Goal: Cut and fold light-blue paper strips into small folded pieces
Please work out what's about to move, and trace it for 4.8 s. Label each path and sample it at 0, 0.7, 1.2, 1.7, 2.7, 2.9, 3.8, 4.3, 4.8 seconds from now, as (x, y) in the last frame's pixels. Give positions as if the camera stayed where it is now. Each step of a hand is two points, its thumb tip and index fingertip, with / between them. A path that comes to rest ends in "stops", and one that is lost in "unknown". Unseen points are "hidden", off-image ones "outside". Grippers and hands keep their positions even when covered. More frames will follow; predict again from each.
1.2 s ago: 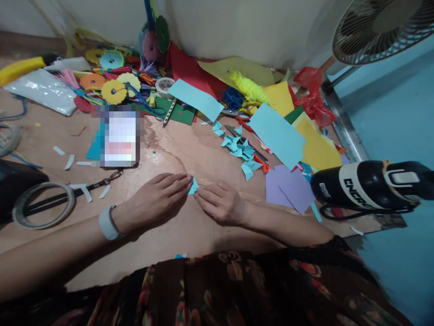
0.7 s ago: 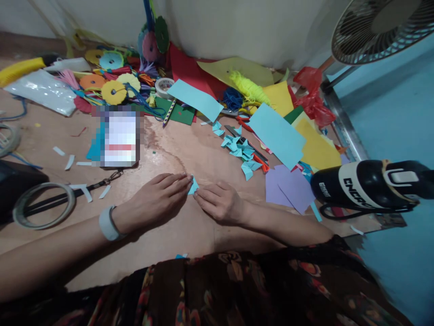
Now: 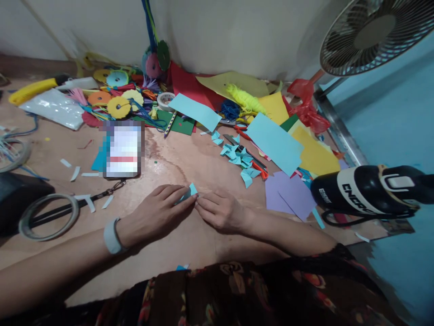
small folded light-blue paper: (191, 191) (192, 191) (194, 196) (194, 196) (193, 194) (193, 194) (194, 195) (200, 197) (198, 190)
left hand: (184, 208)/(196, 198) (183, 211)/(194, 200) (183, 211)/(194, 201) (183, 211)/(194, 203) (182, 211)/(191, 205) (182, 211)/(190, 206) (183, 210)/(194, 201) (190, 218)/(197, 197) (189, 217)/(196, 197)
right hand: (200, 209)/(199, 210) (199, 211)/(198, 209) (196, 215)/(195, 193) (195, 213)/(193, 189) (194, 208)/(192, 188) (194, 206)/(191, 187) (201, 214)/(204, 210) (208, 195)/(202, 189) (209, 202)/(200, 198)

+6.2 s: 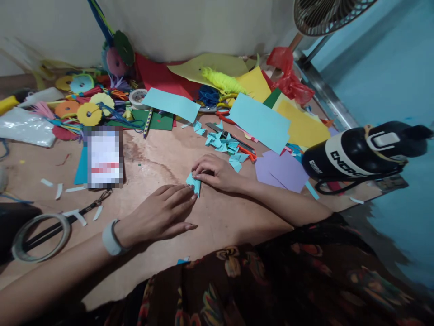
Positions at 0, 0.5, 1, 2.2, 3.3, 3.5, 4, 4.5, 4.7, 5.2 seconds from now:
left hand: (192, 226)/(196, 201) (193, 224)/(197, 195) (197, 224)/(201, 190) (197, 221)/(201, 195) (197, 219)/(202, 195) (197, 219)/(203, 195) (197, 219)/(202, 195) (202, 212)/(203, 184) (203, 212)/(203, 187) (203, 218)/(203, 198)

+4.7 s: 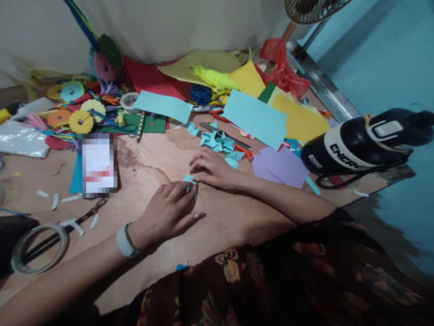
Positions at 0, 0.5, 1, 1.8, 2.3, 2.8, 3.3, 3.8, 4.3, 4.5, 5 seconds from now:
small folded light-blue paper: (191, 184) (190, 185) (190, 186) (183, 189) (181, 201) (183, 189) stops
left hand: (200, 216)/(198, 190) (200, 221)/(199, 201) (198, 236)/(198, 217) (184, 207)/(175, 171) (172, 196)/(181, 188) (176, 202)/(188, 193) (175, 203)/(185, 196) (176, 205)/(187, 197) (178, 203)/(187, 197) stops
right hand: (191, 180)/(192, 175) (192, 180)/(192, 174) (191, 180)/(192, 174) (189, 188)/(193, 184) (192, 198)/(186, 203) (192, 195)/(189, 196) (185, 191)/(188, 191) (186, 185)/(187, 184) (189, 191)/(182, 171) (191, 188)/(181, 170) (191, 186)/(181, 170)

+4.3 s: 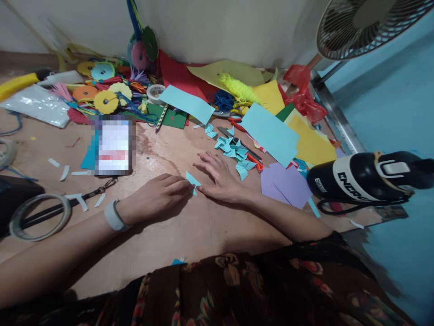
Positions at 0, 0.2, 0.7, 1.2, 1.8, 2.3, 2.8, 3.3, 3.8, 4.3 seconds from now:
left hand: (186, 197)/(195, 193) (186, 197)/(194, 193) (185, 195)/(194, 192) (184, 195)/(194, 192) (186, 195)/(194, 186) (186, 192)/(191, 186) (187, 192)/(192, 185) (188, 191)/(191, 186) (190, 193)/(192, 187) (191, 196)/(197, 181)
right hand: (197, 189)/(194, 167) (199, 186)/(193, 166) (200, 184)/(193, 166) (196, 187)/(193, 165) (192, 198)/(192, 165) (206, 167)/(202, 158) (211, 178)/(198, 161) (205, 178)/(197, 164) (199, 177)/(191, 166) (201, 171)/(193, 160)

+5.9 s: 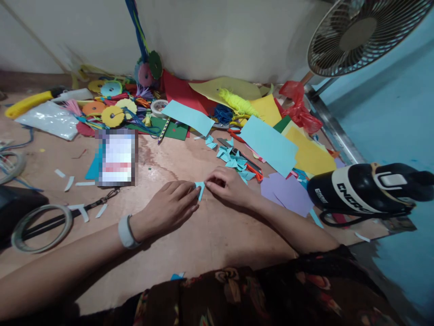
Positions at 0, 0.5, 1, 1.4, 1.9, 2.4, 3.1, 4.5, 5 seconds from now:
small folded light-blue paper: (200, 188) (199, 190) (200, 190) (199, 186) (196, 190) (195, 177) (198, 204) (193, 179) (199, 187)
left hand: (196, 204)/(202, 192) (196, 203)/(200, 195) (196, 203)/(198, 199) (194, 203)/(202, 193) (188, 191)/(192, 181) (200, 177)/(201, 187) (202, 200)/(200, 163) (197, 171)/(191, 182) (202, 185)/(192, 199)
right hand: (207, 183)/(207, 185) (197, 187)/(209, 187) (201, 186)/(212, 189) (209, 188)/(213, 188) (201, 184)/(204, 186) (203, 183)/(202, 182) (195, 193)/(205, 199) (195, 196)/(200, 192) (193, 202)/(191, 198)

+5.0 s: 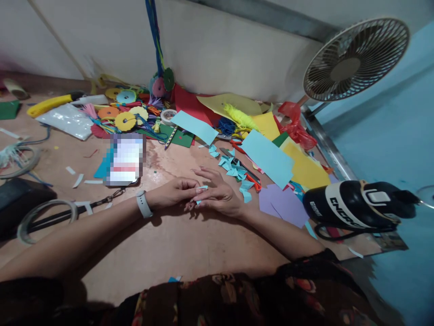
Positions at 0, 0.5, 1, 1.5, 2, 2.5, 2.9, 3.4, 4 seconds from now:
small folded light-blue paper: (202, 191) (203, 184) (200, 188) (200, 192) (200, 191) (201, 181) (203, 184) (203, 186) (201, 189)
left hand: (206, 190)/(195, 202) (205, 187)/(201, 201) (204, 193)/(206, 201) (206, 198)/(204, 207) (207, 197)/(201, 200) (202, 190)/(199, 177) (203, 191)/(200, 193) (203, 193)/(197, 191) (203, 194)/(193, 192)
right hand: (196, 206)/(193, 202) (202, 194)/(202, 195) (202, 187)/(206, 184) (202, 186)/(207, 187) (206, 186)/(211, 194) (206, 184)/(208, 192) (207, 182)/(209, 190) (207, 187)/(207, 191) (206, 186)/(204, 189)

